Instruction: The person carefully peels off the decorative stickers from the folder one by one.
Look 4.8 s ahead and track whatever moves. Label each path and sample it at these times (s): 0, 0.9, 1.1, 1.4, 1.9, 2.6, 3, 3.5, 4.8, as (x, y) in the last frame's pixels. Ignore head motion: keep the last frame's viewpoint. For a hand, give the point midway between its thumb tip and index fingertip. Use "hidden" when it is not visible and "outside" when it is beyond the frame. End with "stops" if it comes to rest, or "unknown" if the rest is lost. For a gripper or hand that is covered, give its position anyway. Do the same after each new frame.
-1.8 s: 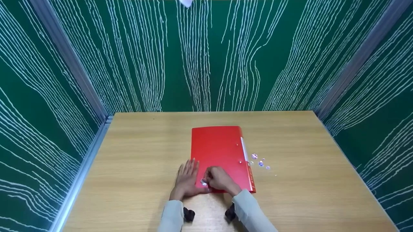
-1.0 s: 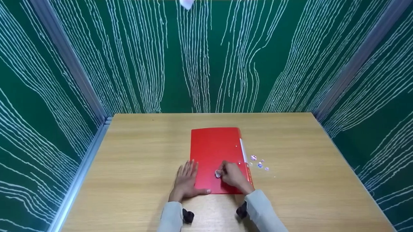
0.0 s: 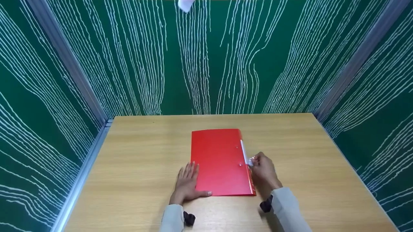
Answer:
pale blue sticker: (250, 162) (269, 163) (270, 164) stops
right hand: (261, 160) (280, 160) (281, 161) (281, 161) (282, 162) (282, 162) (283, 162) (283, 162) (257, 162)

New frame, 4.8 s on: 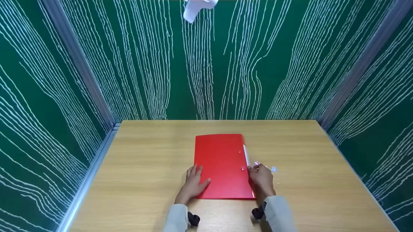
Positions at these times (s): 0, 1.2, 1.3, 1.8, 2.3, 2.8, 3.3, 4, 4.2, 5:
red folder: (223, 166) (223, 163) (224, 163) (224, 159) (228, 156) (233, 156) (235, 156) stops
left hand: (214, 171) (216, 170) (216, 170) (217, 167) (219, 163) (221, 149) (225, 135) (229, 127) (231, 124) (237, 125)
right hand: (259, 167) (256, 163) (256, 161) (255, 153) (255, 147) (257, 143) (255, 139) (254, 138) (253, 137) (249, 139)

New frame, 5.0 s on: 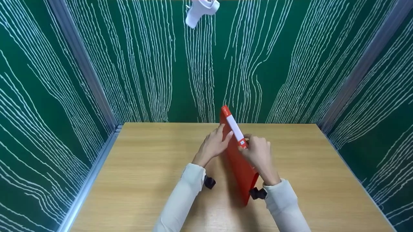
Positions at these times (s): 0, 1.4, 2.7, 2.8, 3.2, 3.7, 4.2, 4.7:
red folder: (238, 158) (227, 155) (224, 167) (224, 168) (223, 170) (221, 168) stops
left hand: (238, 127) (232, 129) (210, 149) (211, 152) (211, 158) stops
right hand: (249, 141) (230, 147) (252, 171) (253, 174) (253, 185) (248, 186) (247, 184) (245, 184)

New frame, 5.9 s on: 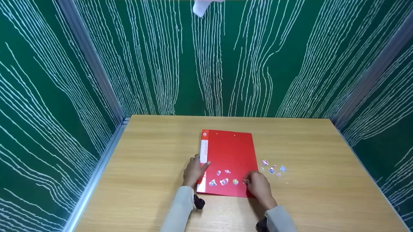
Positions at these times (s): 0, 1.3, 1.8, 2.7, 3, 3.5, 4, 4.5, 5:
tiny pale sticker: (244, 182) (244, 181) (250, 178) (263, 174) stops
right hand: (253, 180) (254, 181) (259, 176) (274, 174) stops

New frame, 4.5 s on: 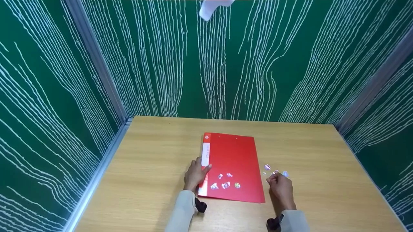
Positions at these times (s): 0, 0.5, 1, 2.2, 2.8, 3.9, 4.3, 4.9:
right hand: (277, 179) (278, 179) (276, 180) (250, 182) (246, 183) (248, 185) (248, 185) (250, 182)

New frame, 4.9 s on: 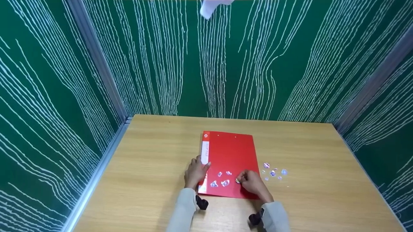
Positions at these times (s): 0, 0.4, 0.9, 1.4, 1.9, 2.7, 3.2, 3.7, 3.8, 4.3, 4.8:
round green-yellow sticker: (237, 181) (239, 180) (247, 179) (258, 181) (269, 180) (274, 181) (274, 180) (274, 181) (274, 181) (273, 181) hidden
right hand: (250, 180) (249, 179) (257, 178) (268, 179) (280, 178) (283, 180) (284, 180) (285, 181) (285, 180) (282, 175) (266, 173)

